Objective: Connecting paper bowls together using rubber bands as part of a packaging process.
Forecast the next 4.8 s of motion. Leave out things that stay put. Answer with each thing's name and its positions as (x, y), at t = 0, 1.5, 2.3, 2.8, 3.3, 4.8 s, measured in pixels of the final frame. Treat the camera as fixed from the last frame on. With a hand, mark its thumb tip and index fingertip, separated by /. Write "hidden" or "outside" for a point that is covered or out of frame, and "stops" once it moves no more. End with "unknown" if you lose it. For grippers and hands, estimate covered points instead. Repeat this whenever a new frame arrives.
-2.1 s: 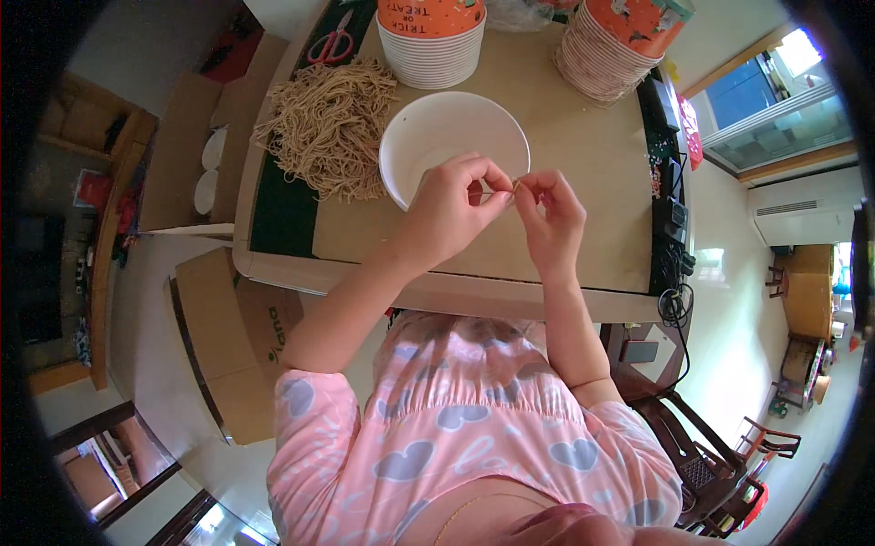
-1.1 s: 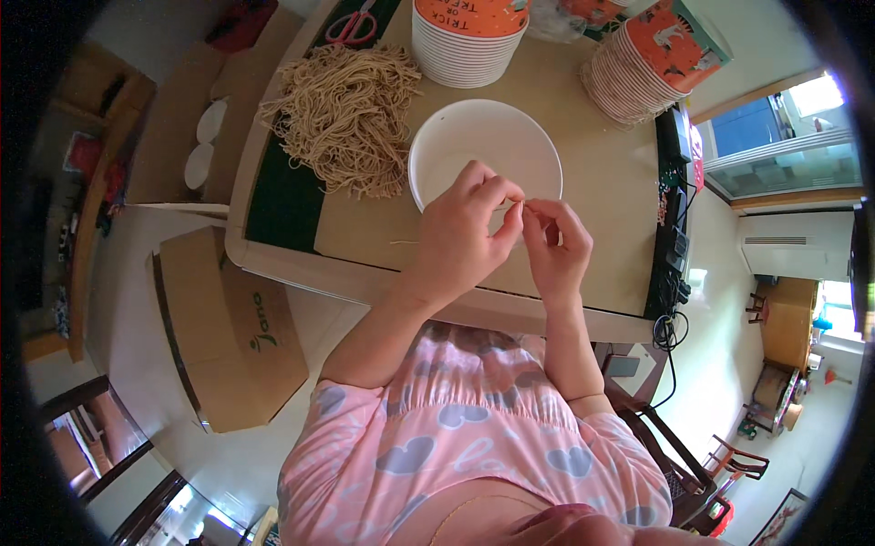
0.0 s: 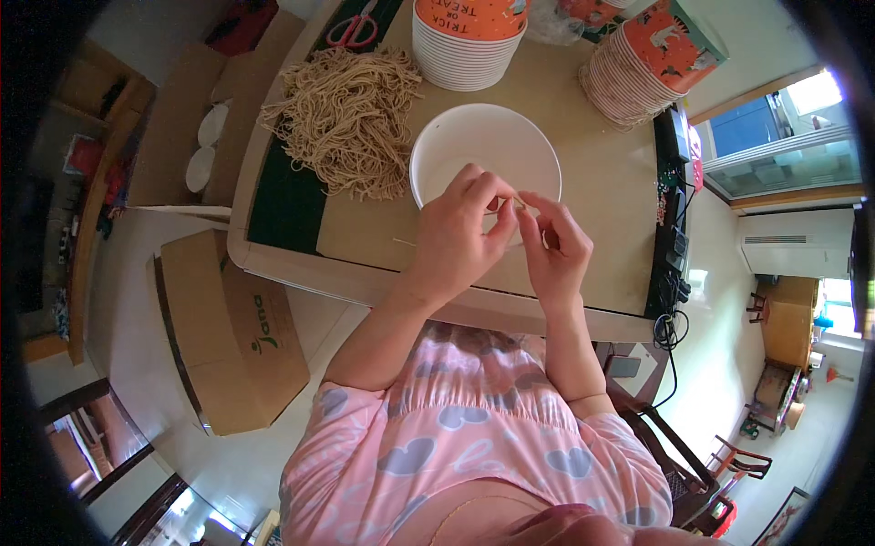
orange paper bowl with white inside: (485, 157) (485, 157) (532, 187) (561, 172) (555, 190) (555, 190)
piece of tan twine: (511, 203) (549, 218) (480, 150) (513, 192) (500, 241) (503, 236)
small wire threader: hidden hidden hidden hidden (550, 252) (513, 275)
left hand: (507, 207)/(504, 195) (582, 228)/(574, 233) (451, 156)/(464, 165) (493, 214)/(508, 209) (494, 262)/(502, 260) (500, 276)/(505, 271)
right hand: (521, 216)/(526, 199) (542, 219)/(550, 214) (562, 133)/(562, 121) (525, 257)/(518, 230) (550, 268)/(545, 258) (491, 297)/(484, 287)

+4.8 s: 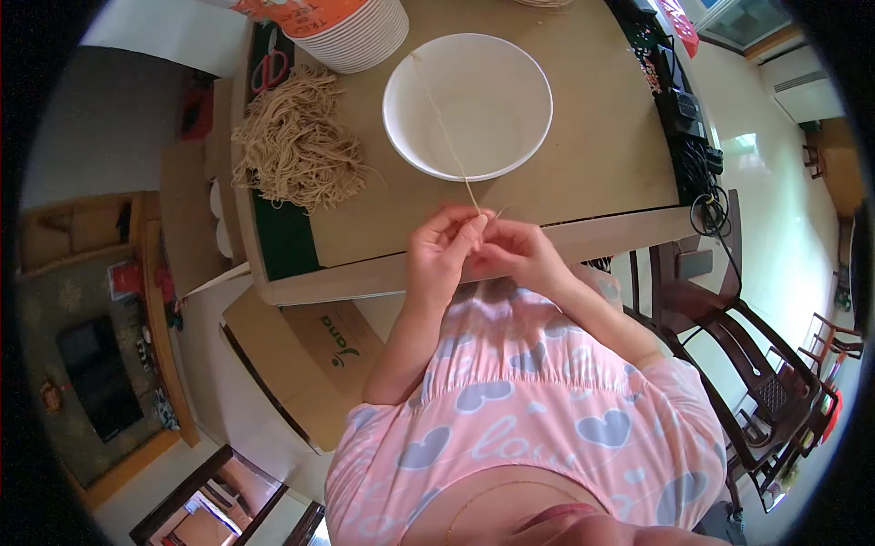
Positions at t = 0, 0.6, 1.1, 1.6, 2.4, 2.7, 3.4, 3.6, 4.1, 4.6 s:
orange paper bowl with white inside: (468, 109) (468, 109) (468, 109) (468, 109) (468, 109) (468, 109) (463, 106) (463, 106) (460, 108) (451, 127)
piece of tan twine: (465, 180) (442, 169) (437, 184) (440, 173) (437, 165) (436, 165) (421, 133) (423, 130) (421, 131) (447, 232)
small wire threader: (498, 214) (559, 183) (510, 232) (513, 223) (510, 226) (511, 227) (514, 167) (512, 167) (512, 166) hidden
left hand: (474, 223)/(478, 215) (471, 226)/(472, 220) (495, 233)/(497, 230) (480, 212)/(486, 227) (491, 221)/(490, 233) (495, 226)/(489, 229) (497, 151)/(508, 143) (499, 156)/(511, 147) (499, 162)/(507, 152) (489, 137)/(490, 139)
right hand: (482, 246)/(473, 238) (553, 198)/(556, 177) (507, 247)/(516, 225) (511, 230)/(513, 221) (508, 233)/(507, 224) (510, 230)/(508, 222) (521, 173)/(520, 168) (518, 173)/(518, 165) (513, 170)/(515, 163) (508, 163)/(505, 147)

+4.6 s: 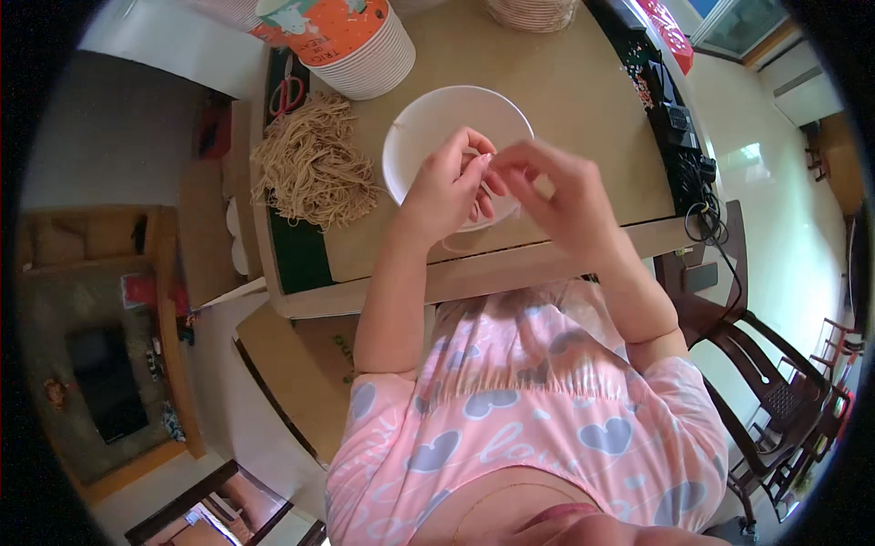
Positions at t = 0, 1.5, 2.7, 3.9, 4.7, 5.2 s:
orange paper bowl with white inside: (454, 150) (463, 137) (464, 147) (436, 162) (434, 167) (429, 167)
piece of tan twine: (451, 246) (431, 161) (469, 215) (489, 202) (472, 193) (467, 199)
left hand: (489, 159)/(491, 161) (492, 193)/(483, 177) (468, 215)/(470, 215) (490, 169)/(497, 183) (470, 193)/(475, 184) (465, 192)/(464, 185)
right hand: (504, 181)/(501, 167) (504, 186)/(504, 180) (525, 154)/(521, 158) (503, 185)/(508, 173) (493, 195)/(495, 188) (490, 197)/(493, 188)

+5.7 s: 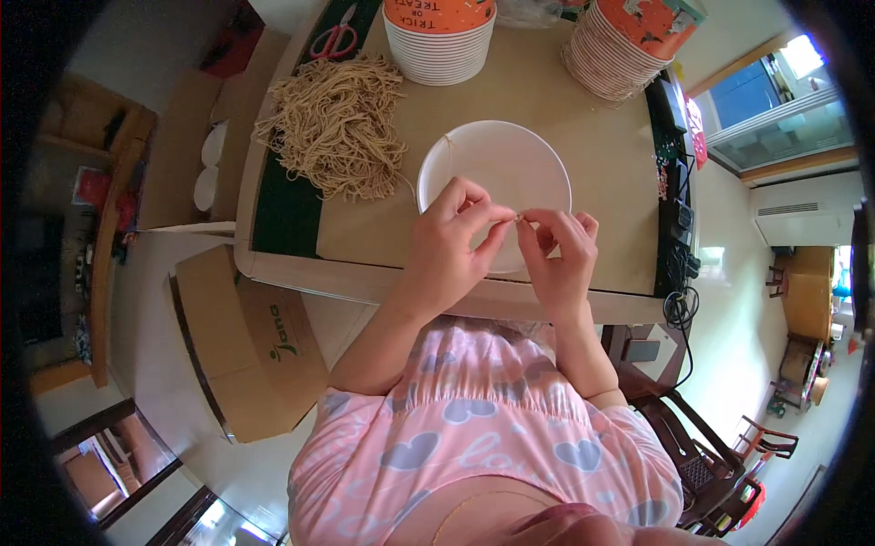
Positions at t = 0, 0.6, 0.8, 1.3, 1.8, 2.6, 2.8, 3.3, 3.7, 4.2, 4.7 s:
orange paper bowl with white inside: (494, 186) (488, 185) (490, 183) (491, 184) (492, 184) (493, 185) (494, 185) (495, 187) (494, 208) (506, 221) (497, 235)
piece of tan twine: (506, 218) (497, 221) (497, 221) (496, 219) (493, 220) (493, 220) (510, 218) (450, 164) (542, 214) (538, 178) (492, 174)
left hand: (502, 224)/(506, 216) (500, 219)/(502, 211) (500, 218)/(502, 210) (501, 217)/(504, 211) (502, 219)/(503, 211) (507, 215)/(506, 209) (501, 211)/(498, 206) (510, 216)/(510, 209) (527, 211)/(522, 207) (517, 171)/(512, 170) (506, 185)/(510, 167)
right hand: (525, 229)/(530, 220) (522, 230)/(531, 220) (522, 231)/(531, 223) (518, 228)/(528, 222) (513, 230)/(520, 227) (519, 229)/(523, 226) (520, 229)/(525, 227) (523, 228)/(527, 222) (552, 231)/(560, 225) (566, 235)/(576, 220) (548, 185)/(553, 171)

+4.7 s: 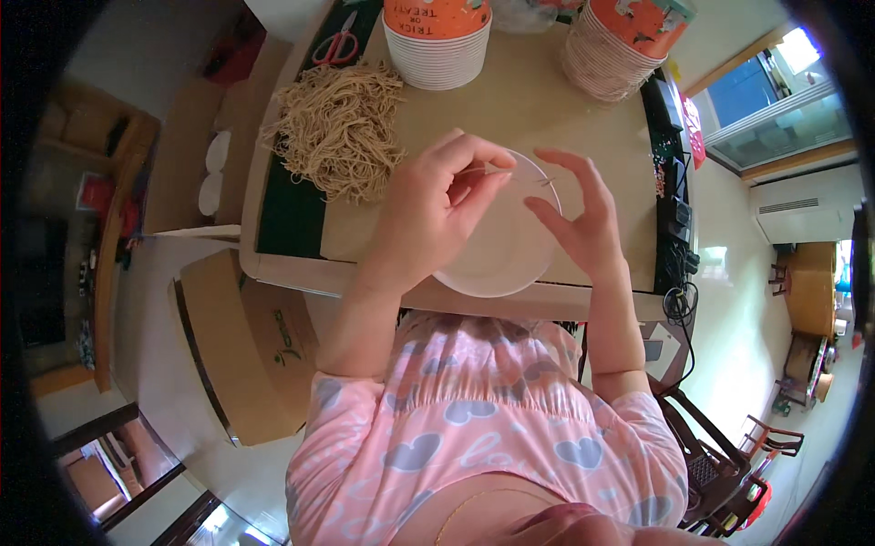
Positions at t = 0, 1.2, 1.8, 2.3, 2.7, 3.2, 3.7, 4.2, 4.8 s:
orange paper bowl with white inside: (492, 222) (499, 211) (595, 175) outside (632, 3) (641, 11) stops
piece of tan twine: (489, 169) (428, 210) hidden hidden hidden hidden hidden hidden hidden
orange paper bowl with white inside: (436, 16) (436, 16) (436, 16) (436, 16) (436, 16) (436, 16) (436, 16) (430, 12) outside
left hand: (503, 180)/(506, 162) (444, 183)/(452, 183) (437, 180)/(437, 136) (450, 204)/(458, 166) (450, 206)/(453, 194) (450, 205)/(444, 198) (450, 201)/(442, 197) (452, 210)/(447, 199) (452, 171)/(458, 161)
right hand: (544, 182)/(549, 167) (539, 170)/(523, 167) (667, 131)/(657, 104) unknown

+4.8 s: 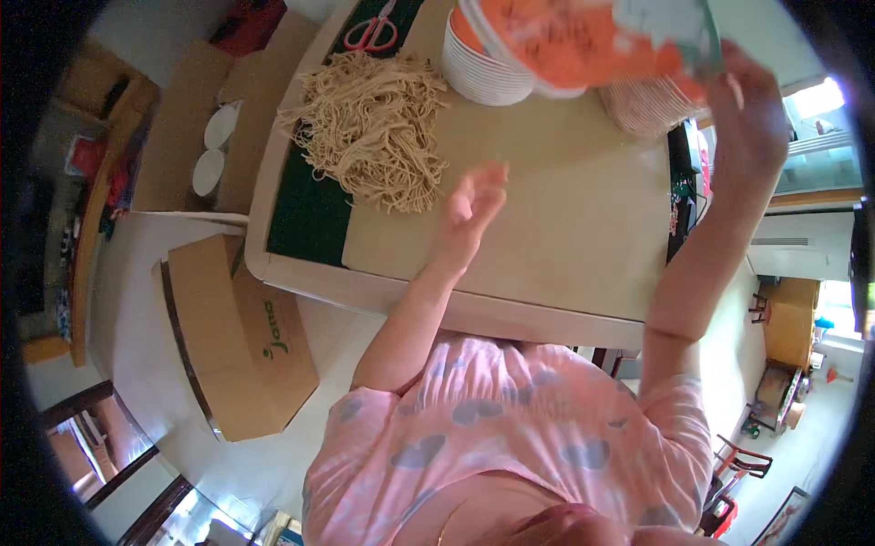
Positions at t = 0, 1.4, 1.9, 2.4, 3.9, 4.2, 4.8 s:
orange paper bowl with white inside: (622, 38) (613, 142) stops
orange paper bowl with white inside: (489, 38) (537, 219) (532, 176) stops
piece of tan twine: hidden hidden hidden hidden (536, 258) (592, 291) (578, 286)
small wire threader: hidden hidden hidden hidden (608, 285) (607, 292) (595, 301)
left hand: (499, 195)/(506, 184) (555, 295)/(553, 290) (419, 201)/(420, 193) (430, 221)/(424, 218) (511, 290)/(514, 283) (572, 287)/(576, 281) (578, 282)/(566, 294)
right hand: (704, 72)/(718, 53) (595, 198)/(584, 198) (618, 247)/(613, 245) (615, 271)/(611, 269) (620, 291)/(619, 292) (611, 298)/(620, 298) (582, 300)/(589, 296)

